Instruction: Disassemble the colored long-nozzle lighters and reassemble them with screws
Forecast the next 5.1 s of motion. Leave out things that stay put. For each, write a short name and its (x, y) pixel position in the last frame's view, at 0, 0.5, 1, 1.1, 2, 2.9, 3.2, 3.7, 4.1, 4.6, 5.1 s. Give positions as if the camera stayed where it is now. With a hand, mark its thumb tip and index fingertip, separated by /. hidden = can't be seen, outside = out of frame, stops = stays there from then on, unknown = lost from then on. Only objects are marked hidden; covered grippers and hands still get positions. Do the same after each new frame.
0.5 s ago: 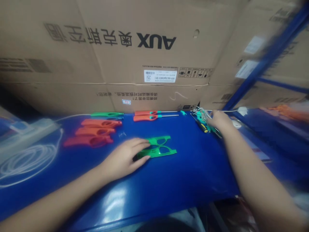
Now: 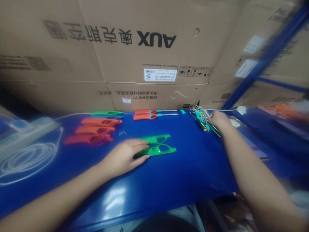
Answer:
thin white tube and wire assembly with metal ends: (205, 113) (204, 102) (166, 119) (165, 121) (159, 141) (159, 146) (159, 150) stops
left hand: (148, 157)/(152, 149) (147, 155)/(150, 149) (142, 156)/(147, 150) (142, 156)/(147, 150) (146, 143)/(150, 142) (147, 147)/(149, 145) (147, 148)/(150, 146) stops
right hand: (209, 120)/(210, 118) (206, 110)/(208, 109) (172, 125)/(175, 124) (172, 127)/(174, 127) (172, 142)/(171, 142) (174, 144)/(171, 143) (174, 148)/(173, 149) (174, 150)/(174, 153) stops

